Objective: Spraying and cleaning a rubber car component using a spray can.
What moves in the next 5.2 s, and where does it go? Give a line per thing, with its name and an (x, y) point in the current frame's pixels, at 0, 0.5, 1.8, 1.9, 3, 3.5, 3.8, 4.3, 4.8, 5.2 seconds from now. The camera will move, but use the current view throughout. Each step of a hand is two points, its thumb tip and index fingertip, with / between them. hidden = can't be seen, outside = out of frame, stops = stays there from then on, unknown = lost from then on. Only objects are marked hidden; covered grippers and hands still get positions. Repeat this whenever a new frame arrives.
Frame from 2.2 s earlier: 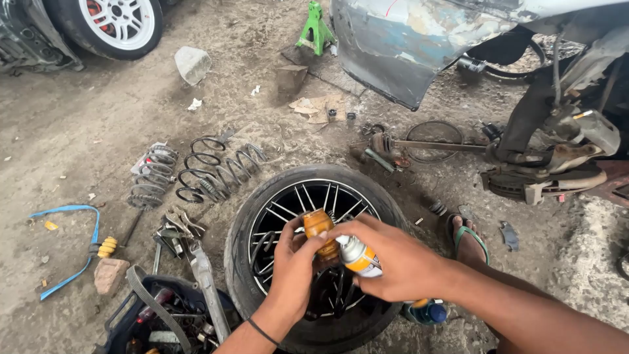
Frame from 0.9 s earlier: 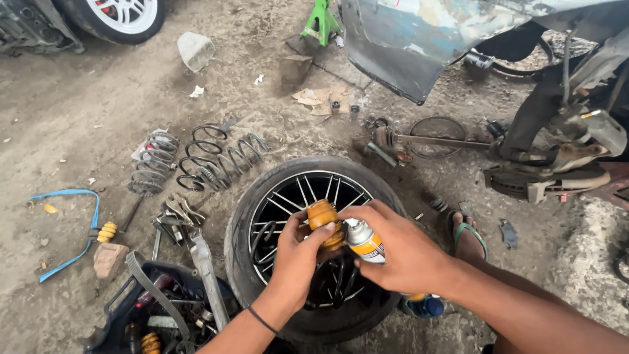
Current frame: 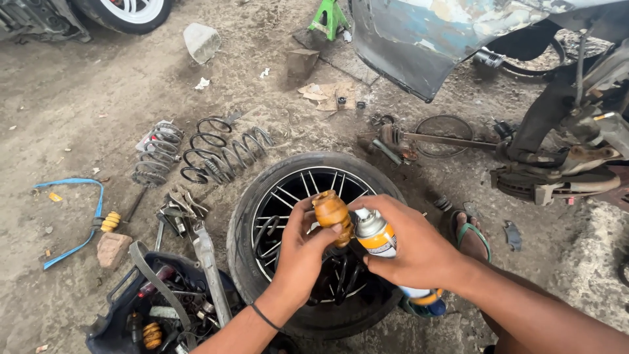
orange ribbed rubber bump stop: (333, 217) (328, 215) (319, 213) (319, 214) (330, 217) (331, 222) stops
left hand: (339, 228)/(328, 201) (323, 219)/(318, 196) (322, 213)/(313, 196) (318, 208)/(315, 198) (330, 217)/(321, 207) (329, 219)/(333, 207) (329, 225)/(333, 204) (331, 220)/(339, 205) (327, 229)/(334, 211) (333, 242)/(337, 207)

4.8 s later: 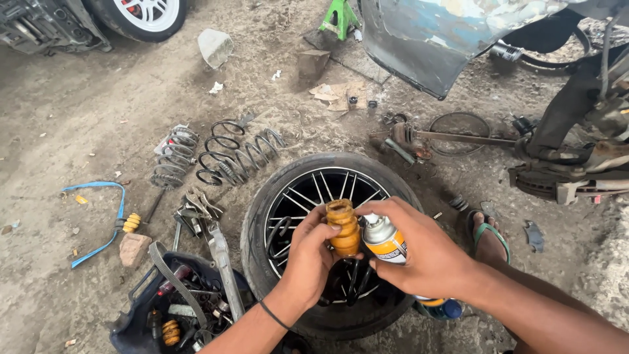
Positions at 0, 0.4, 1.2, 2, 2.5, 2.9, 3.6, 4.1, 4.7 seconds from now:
orange ribbed rubber bump stop: (343, 227) (344, 224) (343, 224) (337, 219) (331, 214) (329, 213) (323, 214) (310, 221) (313, 211)
white and orange spray can: (390, 247) (391, 248) (394, 250) (390, 251) (391, 254) (390, 255) (381, 254) (367, 261) (377, 251)
left hand: (338, 229)/(345, 211) (344, 242)/(348, 207) (347, 242)/(348, 207) (330, 221)/(331, 195) (318, 203)/(325, 199) (314, 205)/(323, 203) (306, 204)/(318, 204) (302, 213)/(304, 210) (300, 217)/(302, 200)
right hand: (373, 259)/(356, 210) (377, 261)/(356, 211) (377, 265)/(357, 213) (376, 267)/(353, 219) (375, 271)/(355, 220) (373, 271)/(351, 224) (365, 269)/(343, 219) (361, 277)/(330, 229) (363, 267)/(332, 216)

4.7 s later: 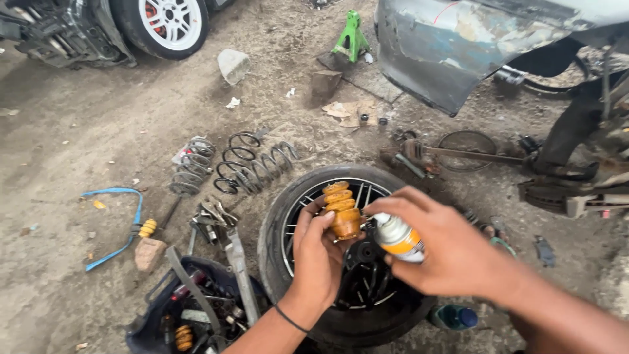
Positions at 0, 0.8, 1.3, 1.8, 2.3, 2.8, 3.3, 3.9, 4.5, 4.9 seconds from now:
orange ribbed rubber bump stop: (342, 209) (337, 219) (349, 222) stops
left hand: (331, 215)/(331, 200) (329, 217)/(338, 203) (345, 223)/(348, 211) (349, 221)/(353, 210) (342, 218)/(352, 215) (337, 226)/(347, 212) (348, 233)/(349, 212) (357, 240)/(352, 212) (358, 238)/(351, 210) (352, 229)/(346, 207)
right hand: (392, 261)/(365, 211) (379, 270)/(354, 219) (380, 265)/(364, 210) (382, 265)/(369, 210) (384, 260)/(373, 208) (381, 265)/(368, 217) (384, 264)/(370, 214) (386, 267)/(374, 213) (385, 274)/(371, 222) (387, 270)/(368, 223)

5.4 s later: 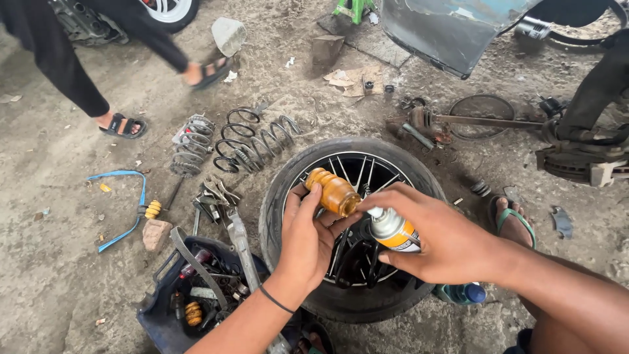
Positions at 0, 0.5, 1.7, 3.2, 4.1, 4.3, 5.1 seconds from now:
orange ribbed rubber bump stop: (333, 192) (334, 193) (344, 188) (341, 200) (339, 199) (342, 204) (327, 214)
white and orange spray can: (400, 237) (401, 232) (400, 229) (403, 229) (402, 229) (399, 233) (381, 244)
left hand: (317, 187)/(323, 185) (317, 190)/(326, 187) (328, 188)/(339, 197) (327, 196)/(341, 197) (332, 203)/(332, 201) (337, 210)/(332, 209) (336, 231)/(329, 197)
right hand: (382, 259)/(358, 208) (377, 252)/(364, 194) (381, 248)/(362, 194) (379, 250)/(365, 193) (377, 248)/(366, 189) (378, 253)/(363, 195) (378, 268)/(339, 224)

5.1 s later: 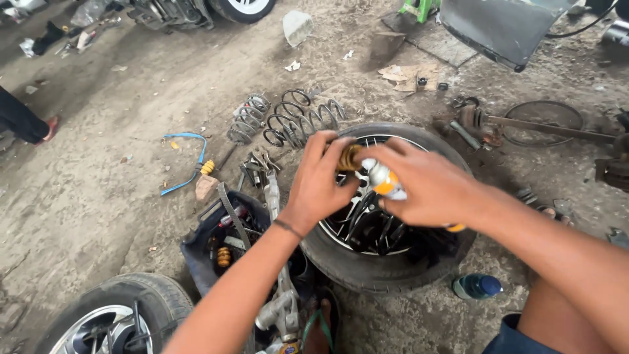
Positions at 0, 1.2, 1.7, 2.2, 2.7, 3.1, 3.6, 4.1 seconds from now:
orange ribbed rubber bump stop: (349, 157) (364, 167) (340, 165) (353, 172) (356, 173) (353, 172) stops
white and orange spray can: (390, 185) (382, 188) (368, 185) (373, 194) (377, 198) (369, 200) stops
left hand: (354, 175)/(352, 141) (364, 178)/(359, 152) (339, 165)/(321, 152) (328, 162)/(339, 162) (331, 162)/(342, 163) (330, 162)/(342, 164) stops
right hand: (384, 206)/(356, 161) (379, 203)/(358, 163) (354, 195)/(347, 153) (362, 205)/(353, 163) (363, 210)/(356, 166) (354, 212)/(348, 166) (353, 210)/(344, 166) (359, 212)/(344, 171)

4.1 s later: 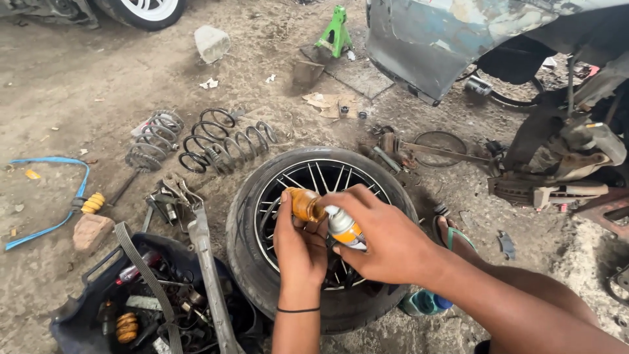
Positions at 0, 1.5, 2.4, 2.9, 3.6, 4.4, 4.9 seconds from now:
orange ribbed rubber bump stop: (305, 205) (275, 212) (190, 323) (197, 325) stops
white and orange spray can: (350, 234) (307, 258) (202, 322) (253, 278) (353, 212) (376, 236) (380, 231)
left hand: (286, 195)/(300, 195) (274, 219)/(258, 191) (187, 314)/(171, 305) (222, 256)/(227, 256) (339, 229)/(337, 223) (335, 249)/(335, 251) (329, 257)/(329, 257)
right hand: (339, 250)/(319, 203) (282, 263)/(276, 206) (175, 338)/(156, 291) (229, 298)/(217, 245) (349, 225)/(323, 192) (371, 254)/(345, 217) (369, 247)/(345, 211)

